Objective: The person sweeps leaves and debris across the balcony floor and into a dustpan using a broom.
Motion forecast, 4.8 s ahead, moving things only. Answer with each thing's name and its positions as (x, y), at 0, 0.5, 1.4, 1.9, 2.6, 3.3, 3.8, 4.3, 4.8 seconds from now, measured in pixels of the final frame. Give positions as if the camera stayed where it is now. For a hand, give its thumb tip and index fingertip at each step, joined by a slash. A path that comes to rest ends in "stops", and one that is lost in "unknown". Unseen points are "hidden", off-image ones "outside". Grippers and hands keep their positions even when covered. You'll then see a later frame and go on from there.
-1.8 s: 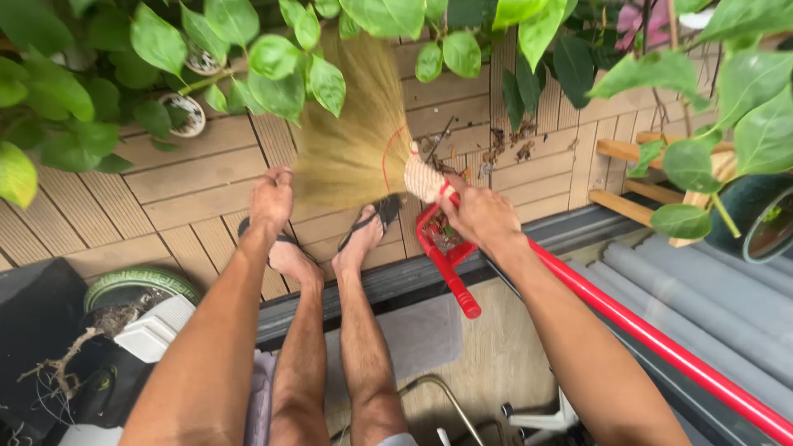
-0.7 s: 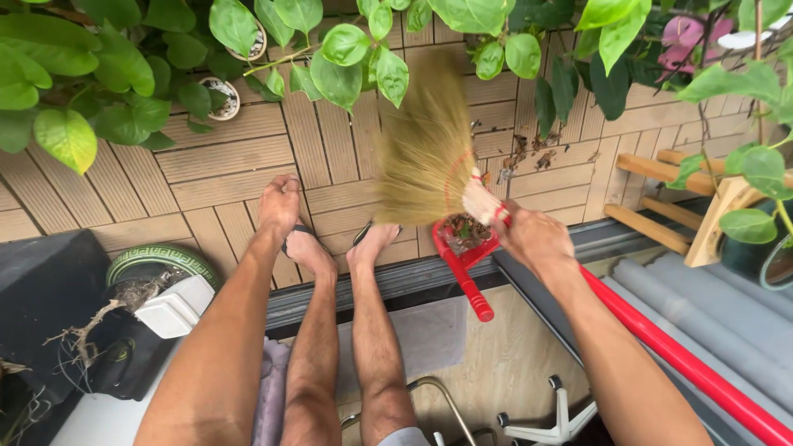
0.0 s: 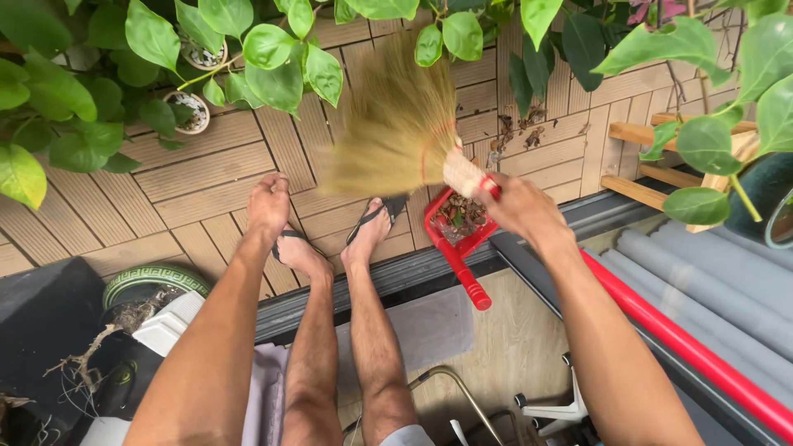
straw broom with red handle: (463, 173) (461, 165) (485, 176) (483, 182) (494, 180) (479, 186) (476, 193) (477, 189) (470, 179)
small white plant pot with pebbles: (187, 113) (187, 113) (187, 113) (187, 113) (187, 113) (187, 113) (196, 116) (204, 118) (293, 83)
left hand: (282, 176)/(279, 176) (328, 161)/(324, 158) (409, 34)/(406, 28) (422, 25)/(418, 24) (382, 28)/(381, 26) (313, 77)/(317, 77) (213, 118)/(225, 126) (207, 122)/(205, 115) (293, 98)/(291, 89)
right hand: (477, 191)/(486, 178) (477, 183)/(487, 170) (505, 198)/(512, 184) (508, 199)/(514, 175) (514, 197)/(516, 179) (504, 201)/(503, 181) (505, 202)/(502, 178) (510, 199)/(507, 170) (495, 194)/(495, 172)

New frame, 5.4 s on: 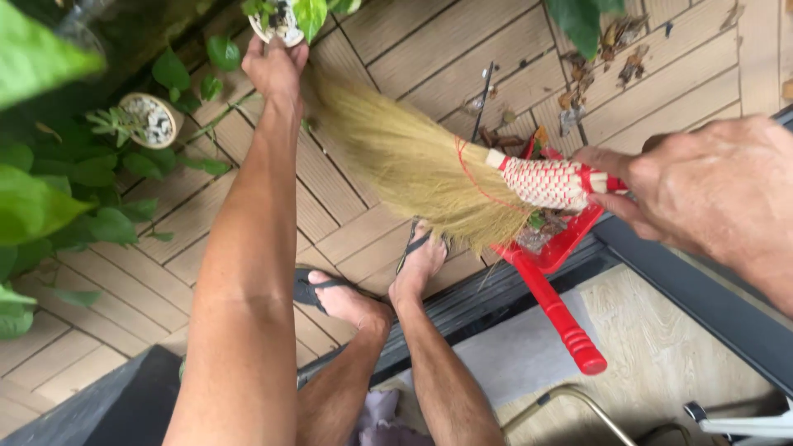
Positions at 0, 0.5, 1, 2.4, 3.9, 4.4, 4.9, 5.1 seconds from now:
straw broom with red handle: (545, 182) (545, 190) (401, 275) outside outside outside outside outside
small white plant pot with pebbles: (279, 21) outside stops
left hand: (275, 40)/(274, 28) (258, 71)/(260, 69) (250, 260)/(259, 260) (291, 421)/(350, 422) (104, 421)/(120, 398) (117, 416)/(151, 396) (132, 429)/(160, 411) outside/(112, 431)
right hand: (601, 196)/(583, 149) (621, 208)/(591, 149) (440, 262)/(467, 260) outside outside outside outside outside

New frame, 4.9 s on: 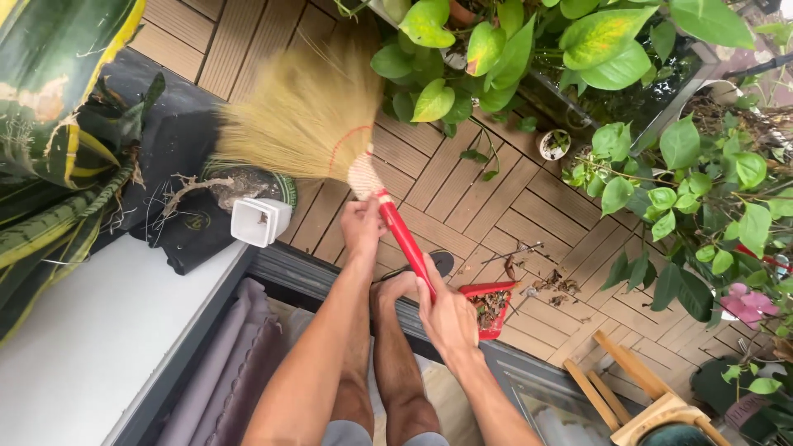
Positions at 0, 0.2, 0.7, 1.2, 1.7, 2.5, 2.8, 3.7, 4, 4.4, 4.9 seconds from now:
straw broom with red handle: (365, 178) (335, 146) (365, 215) (404, 219) (425, 243) (516, 320) (577, 371) (648, 420) (639, 376) (664, 413) (684, 381)
left hand: (374, 198)/(372, 203) (356, 183)/(350, 178) (375, 231)/(373, 241) (420, 241)/(413, 248) (424, 255)/(425, 258) (500, 322)/(498, 323) (562, 385)/(556, 382) (560, 390)/(549, 368) (547, 403)/(545, 381) (520, 362)/(518, 345) (507, 374)/(505, 351)
right hand: (420, 282)/(428, 251) (394, 238)/(401, 208) (430, 323)/(437, 291) (464, 323)/(468, 293) (489, 340)/(492, 311) (572, 418)/(571, 397) outside outside (632, 427)/(617, 418) outside (668, 426)/(657, 413)

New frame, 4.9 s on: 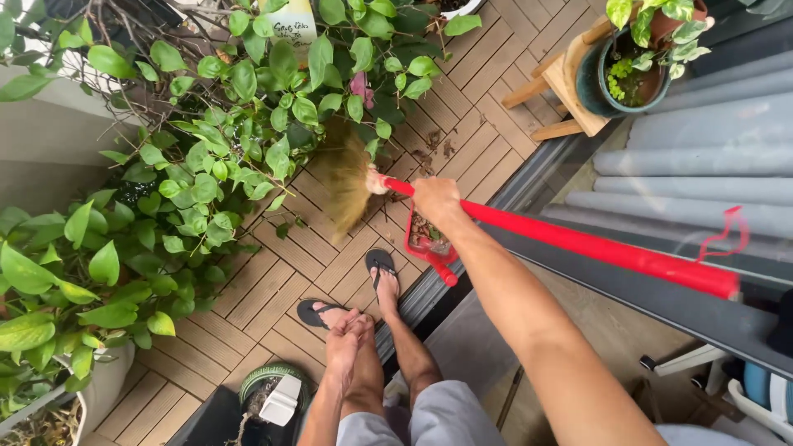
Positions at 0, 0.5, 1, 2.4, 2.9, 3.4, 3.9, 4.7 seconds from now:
straw broom with red handle: (377, 182) (379, 185) (428, 181) (535, 112) (504, 126) (410, 204) (395, 254) (306, 358)
left hand: (363, 321)/(358, 309) (370, 310)/(367, 298) (385, 266)/(382, 254) (394, 278)/(389, 266) (390, 287)/(384, 276) (375, 321)/(368, 311) (345, 371)/(335, 363) (307, 419)/(302, 409)
right hand: (418, 196)/(414, 197) (414, 215)/(420, 212) (473, 213)/(478, 208) (571, 127)/(573, 130) (553, 129)/(568, 135) (501, 205)/(490, 188) (468, 277)/(461, 256) (390, 389)/(382, 362)

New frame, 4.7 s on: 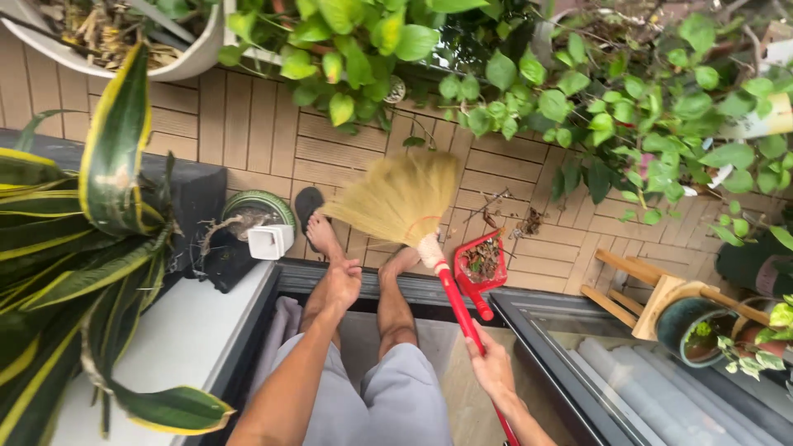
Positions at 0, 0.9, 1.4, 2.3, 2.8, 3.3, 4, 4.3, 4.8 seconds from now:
straw broom with red handle: (431, 251) (441, 265) (417, 287) (375, 325) (396, 332) (433, 334) (414, 331) (437, 321) (396, 341)
left hand: (354, 270)/(356, 261) (351, 285)/(354, 277) (384, 308)/(383, 298) (367, 367)/(362, 354) (370, 374)/(367, 364) (395, 365)/(391, 353) (412, 357)/(405, 345) (413, 348)/(408, 336) (408, 359)/(403, 349)
right hand: (469, 340)/(475, 319) (481, 346)/(495, 334) (473, 359)/(477, 346) (423, 395)/(425, 374) (438, 406)/(439, 381) (484, 408)/(480, 384) (485, 355)/(465, 338) (497, 332)/(506, 323) (457, 345)/(450, 326)

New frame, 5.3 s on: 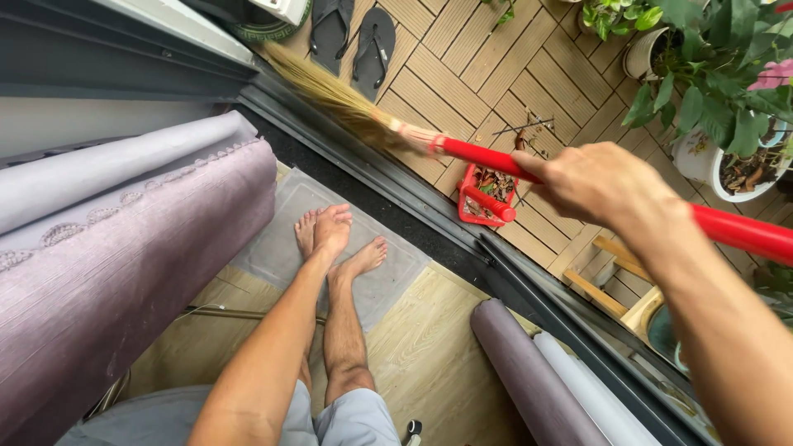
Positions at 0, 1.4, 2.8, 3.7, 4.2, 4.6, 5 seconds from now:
straw broom with red handle: (419, 139) (419, 179) (452, 152) (432, 160) (446, 195) (530, 249) (596, 323)
left hand: (344, 221)/(343, 208) (344, 232)/(341, 219) (328, 232)/(329, 215) (369, 262)/(369, 242) (445, 259)/(451, 254) (479, 287)/(488, 275) (500, 313)/(494, 303)
right hand: (531, 183)/(516, 158) (508, 181)/(505, 179) (582, 178)/(545, 151) (504, 209)/(501, 199) (455, 280)/(465, 264) (479, 309)/(480, 296) (521, 380)/(506, 372)

